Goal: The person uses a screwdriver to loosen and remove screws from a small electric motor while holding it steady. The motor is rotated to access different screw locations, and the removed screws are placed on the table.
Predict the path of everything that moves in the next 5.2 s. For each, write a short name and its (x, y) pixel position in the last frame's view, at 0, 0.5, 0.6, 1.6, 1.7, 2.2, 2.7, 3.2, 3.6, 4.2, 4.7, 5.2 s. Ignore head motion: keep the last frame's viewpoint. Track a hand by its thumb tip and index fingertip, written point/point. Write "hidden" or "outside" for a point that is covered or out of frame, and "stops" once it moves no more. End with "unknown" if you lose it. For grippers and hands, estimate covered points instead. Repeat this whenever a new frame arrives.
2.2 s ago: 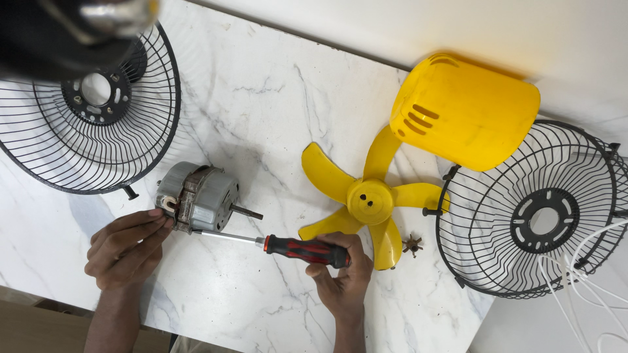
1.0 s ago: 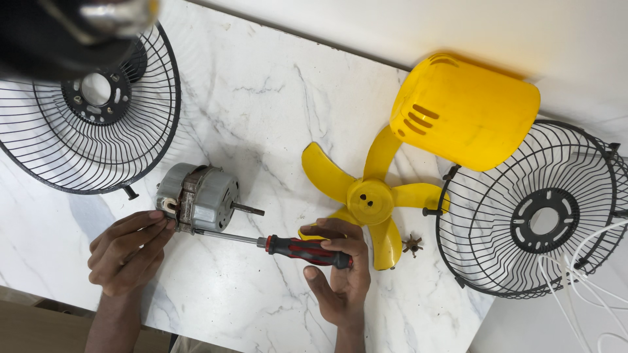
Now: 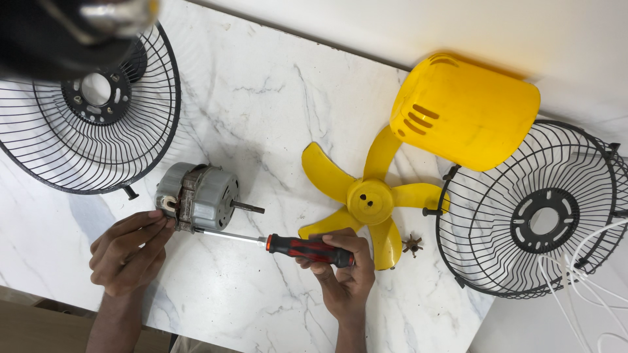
right hand: (311, 259)/(325, 236) (310, 252)/(325, 229) (310, 262)/(325, 238) (311, 273)/(331, 248) (308, 265)/(329, 246) (307, 254)/(326, 233) (305, 258)/(328, 236) (307, 260)/(328, 236) (317, 255)/(328, 236) (310, 266)/(335, 247) (313, 249)/(328, 236) (312, 254)/(331, 238)

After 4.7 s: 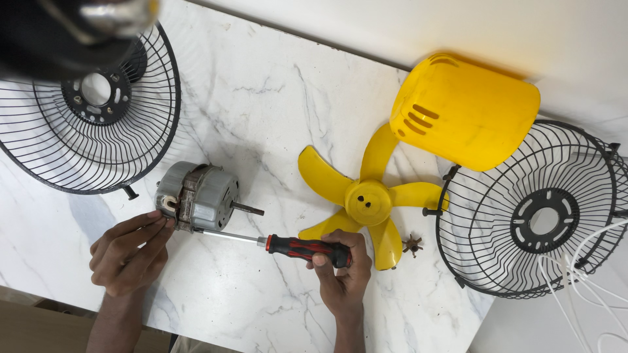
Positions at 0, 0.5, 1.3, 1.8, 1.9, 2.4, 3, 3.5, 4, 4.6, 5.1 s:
right hand: (313, 249)/(328, 236) (312, 254)/(331, 238) (309, 263)/(331, 244) (310, 263)/(333, 244) (307, 261)/(332, 242) (311, 262)/(331, 243) (319, 252)/(332, 233) (318, 245)/(328, 229) (325, 246)/(333, 227) (313, 241)/(327, 228) (315, 240)/(324, 229)

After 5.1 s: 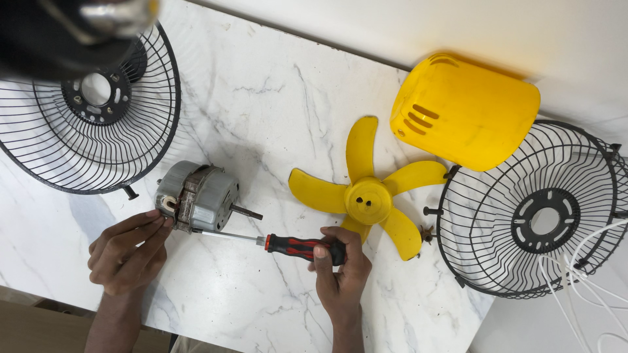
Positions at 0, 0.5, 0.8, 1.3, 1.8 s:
right hand: (316, 241)/(324, 230) (318, 239)/(324, 231) (308, 260)/(328, 243) (319, 269)/(328, 242) (314, 249)/(327, 231)

